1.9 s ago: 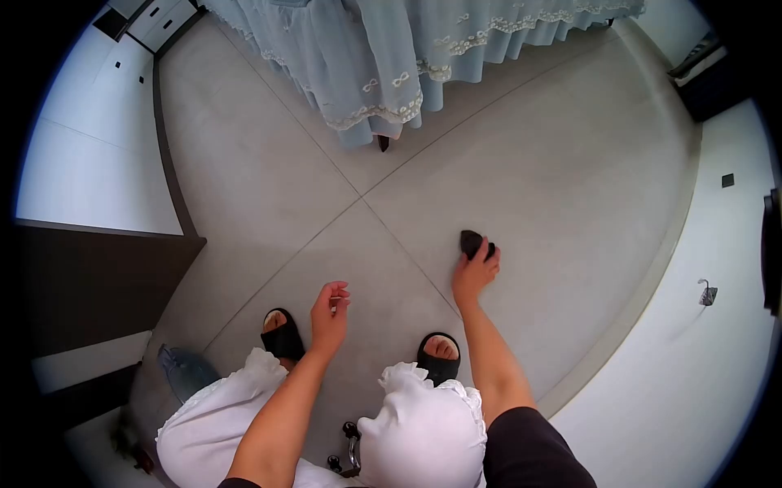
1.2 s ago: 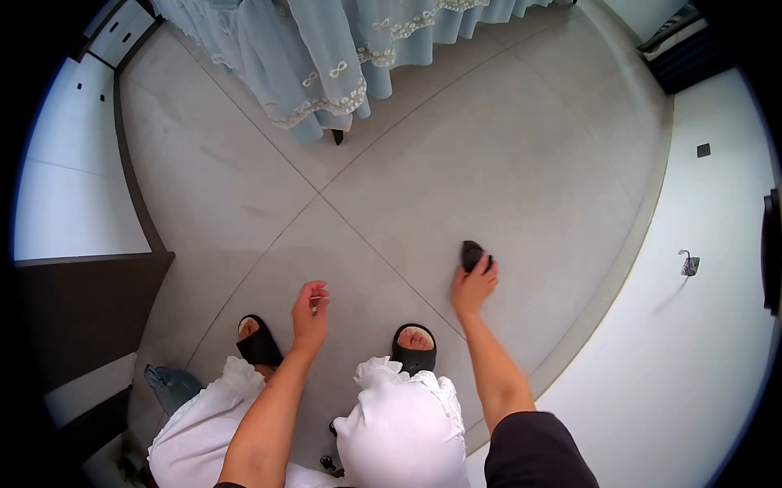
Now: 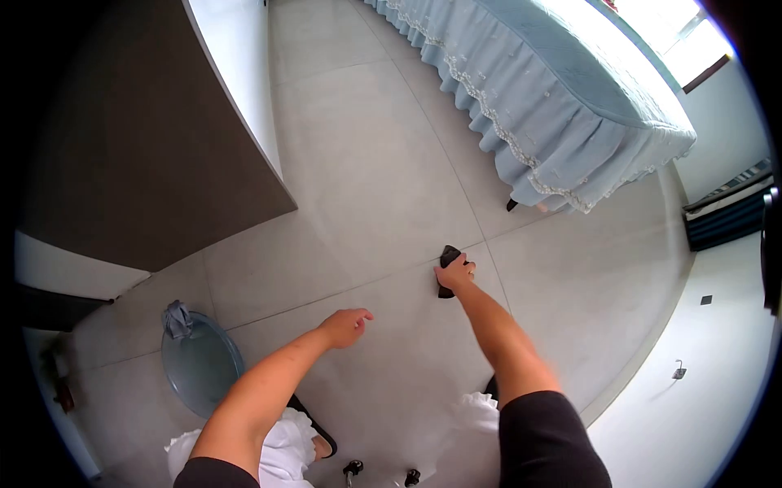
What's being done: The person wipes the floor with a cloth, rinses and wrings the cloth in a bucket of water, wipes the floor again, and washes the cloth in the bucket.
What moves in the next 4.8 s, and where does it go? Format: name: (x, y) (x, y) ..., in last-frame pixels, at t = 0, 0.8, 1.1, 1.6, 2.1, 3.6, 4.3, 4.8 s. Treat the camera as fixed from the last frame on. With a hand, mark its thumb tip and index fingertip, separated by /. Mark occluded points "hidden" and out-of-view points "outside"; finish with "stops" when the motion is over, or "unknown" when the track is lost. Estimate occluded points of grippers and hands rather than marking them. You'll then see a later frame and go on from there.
dark gray and yellow cleaning cloth: (448, 268) (257, 315) (197, 348) (217, 371) (187, 379) (198, 375) (190, 374) (181, 390)
left hand: (362, 327)/(369, 319) (196, 355)/(187, 337) (188, 379)/(169, 366) (227, 386)/(200, 363) (181, 373)/(189, 366) (197, 378)/(201, 375) (162, 393)/(175, 387) (152, 389)/(159, 382)
right hand: (438, 270)/(465, 252) (253, 319)/(251, 300) (190, 353)/(190, 333) (222, 371)/(218, 355) (183, 408)/(185, 401) (203, 358)/(205, 353) (211, 338)/(209, 334) (192, 373)/(193, 366)

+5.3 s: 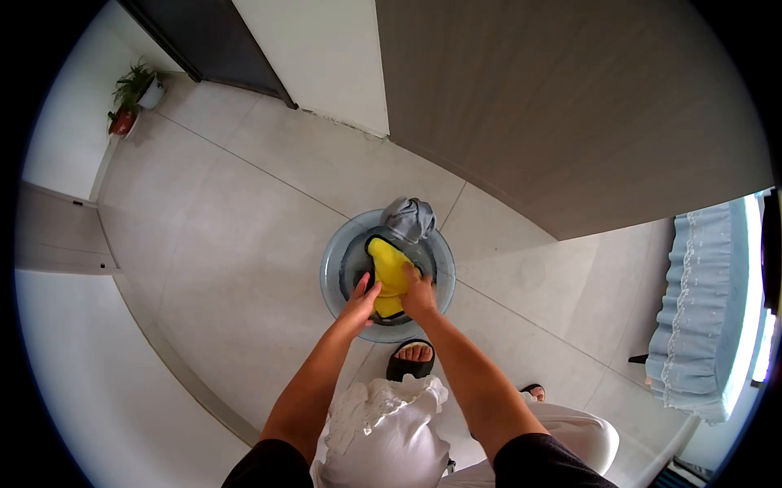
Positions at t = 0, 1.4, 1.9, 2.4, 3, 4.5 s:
dark gray and yellow cleaning cloth: (389, 276) (374, 299) (382, 282) (389, 291) stops
left hand: (380, 281)/(368, 271) (367, 274)/(379, 277) (346, 292)/(367, 287) (384, 284)/(365, 282) (367, 265)/(394, 271) (388, 295)/(404, 286)
right hand: (405, 285)/(411, 266) (371, 291)/(374, 285) (342, 303)/(351, 299) (410, 293)/(413, 276) (410, 262)/(402, 261) (378, 275)/(373, 274)

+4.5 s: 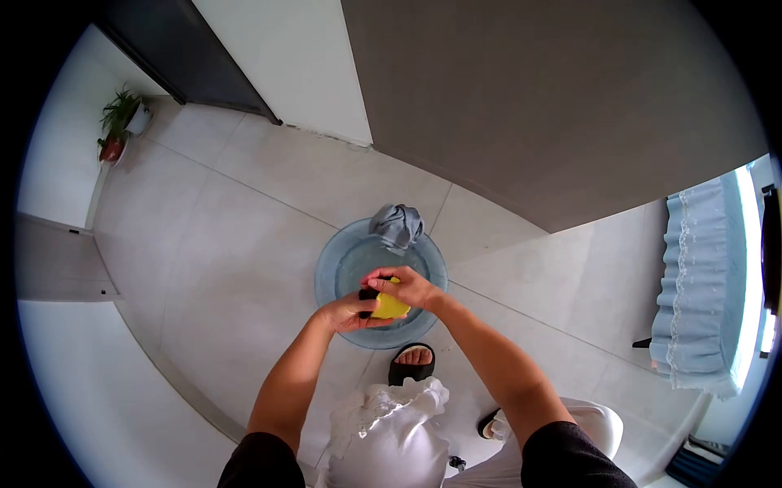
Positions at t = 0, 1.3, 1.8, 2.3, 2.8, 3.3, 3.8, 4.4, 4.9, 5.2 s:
dark gray and yellow cleaning cloth: (384, 303) (570, 291) (664, 282) (678, 262) (684, 215) (676, 190) (673, 148) (667, 83) (648, 54) (638, 42)
left hand: (380, 302)/(396, 292) (571, 295)/(568, 267) (663, 273)/(663, 265) (684, 252)/(681, 247) (687, 194)/(680, 196) (673, 161)/(668, 156) (670, 134)/(663, 128) (667, 77)/(663, 70) (642, 42)/(638, 35) (632, 32)/(625, 29)
right hand: (369, 284)/(364, 283) (580, 303)/(572, 272) (671, 285)/(671, 279) (682, 267)/(685, 237) (694, 215)/(687, 205) (691, 205)/(688, 198) (684, 157)/(681, 151) (675, 85)/(667, 82) (656, 60)/(656, 62) (647, 47)/(648, 48)

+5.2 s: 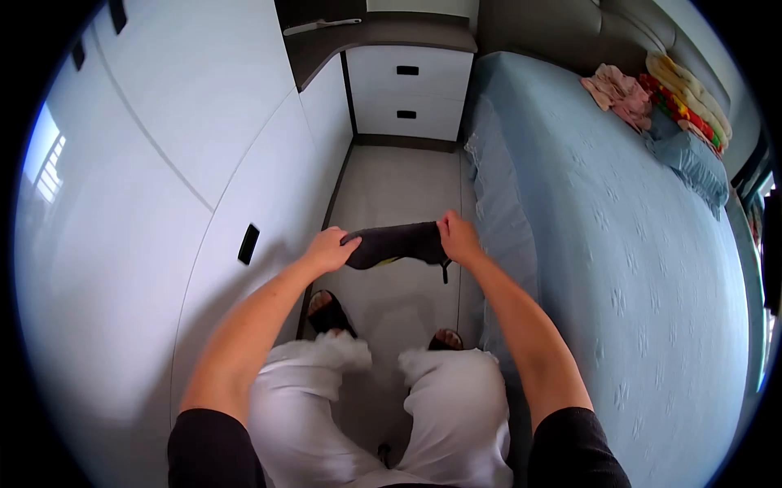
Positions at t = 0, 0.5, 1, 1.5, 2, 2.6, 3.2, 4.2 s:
dark gray and yellow cleaning cloth: (396, 244) (420, 187) (449, 179) (422, 158) (420, 157) (379, 153) (374, 191) (432, 173)
left hand: (358, 243)/(349, 238) (402, 197)/(411, 178) (403, 181)/(403, 175) (394, 174)/(397, 168) (376, 176)/(376, 172) (363, 180)/(361, 177) (357, 177)/(357, 172) (386, 182)/(387, 179)
right hand: (435, 224)/(442, 221) (429, 178)/(429, 172) (439, 188)/(447, 174) (414, 171)/(414, 156) (412, 162)/(414, 150) (372, 161)/(369, 150) (383, 196)/(368, 195) (435, 184)/(425, 171)

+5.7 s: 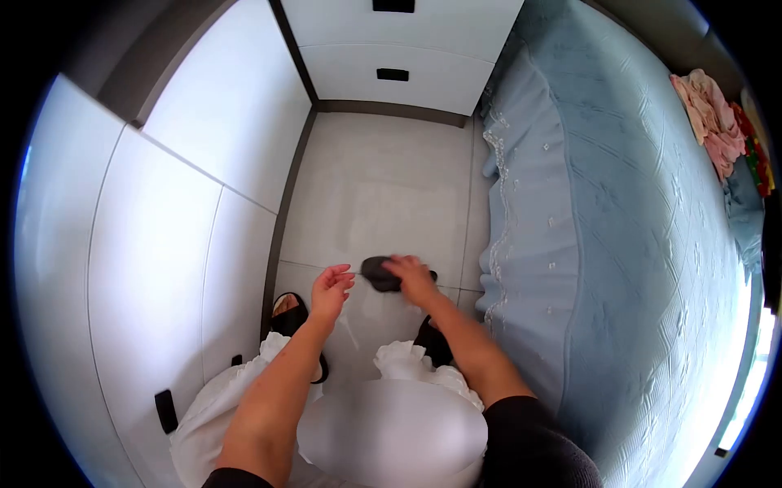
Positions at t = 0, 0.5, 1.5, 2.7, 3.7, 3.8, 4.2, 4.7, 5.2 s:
dark gray and yellow cleaning cloth: (392, 273) (458, 281) (407, 228) (298, 219) (296, 282) (311, 298) (337, 298) (402, 244) (376, 277)
left hand: (350, 281)/(350, 267) (338, 320)/(340, 307) (320, 304)/(319, 294) (293, 314)/(292, 307) (291, 311)/(290, 303) (291, 316)/(290, 309) (300, 309)/(300, 303) (310, 312)/(310, 305) (310, 309)/(310, 302)
right hand: (407, 279)/(389, 261) (465, 281)/(470, 256) (408, 243)/(403, 223) (304, 229)/(294, 219) (300, 297)/(285, 296) (311, 308)/(302, 312) (348, 303)/(328, 302) (415, 248)/(414, 222) (398, 283)/(381, 266)

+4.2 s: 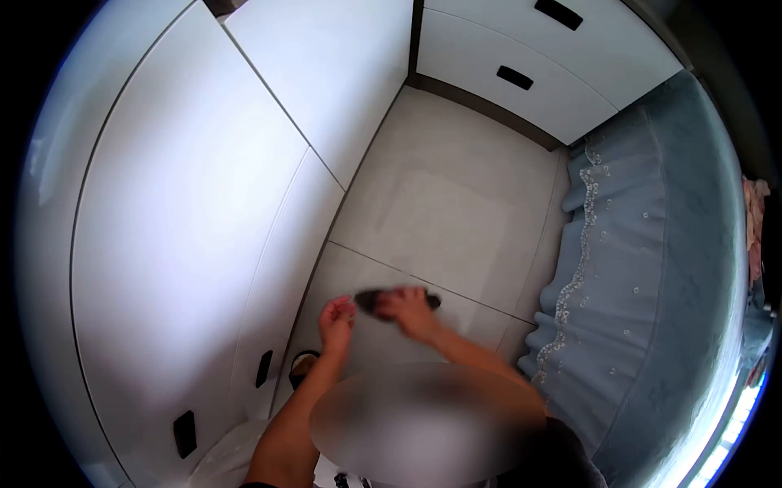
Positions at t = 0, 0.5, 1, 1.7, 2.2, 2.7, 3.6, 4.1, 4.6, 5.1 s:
dark gray and yellow cleaning cloth: (392, 301) (477, 260) (440, 288) (492, 240) (389, 304) (365, 351) (470, 364) (485, 372) (413, 361) (365, 375)
left hand: (349, 306)/(349, 299) (360, 312)/(360, 303) (363, 311)/(363, 302) (366, 311)/(366, 302) (345, 318)/(345, 310) (333, 353)/(334, 343) (373, 390)/(377, 382) (396, 380)/(401, 371) (399, 374)/(403, 365) (349, 381)/(351, 374)
right hand: (403, 310)/(381, 304) (489, 268)/(497, 242) (460, 300)/(449, 279) (489, 259)/(493, 232) (402, 301)/(385, 287) (380, 359)/(354, 355) (473, 375)/(480, 356) (463, 384)/(491, 366) (430, 376)/(424, 356) (385, 377)/(373, 364)

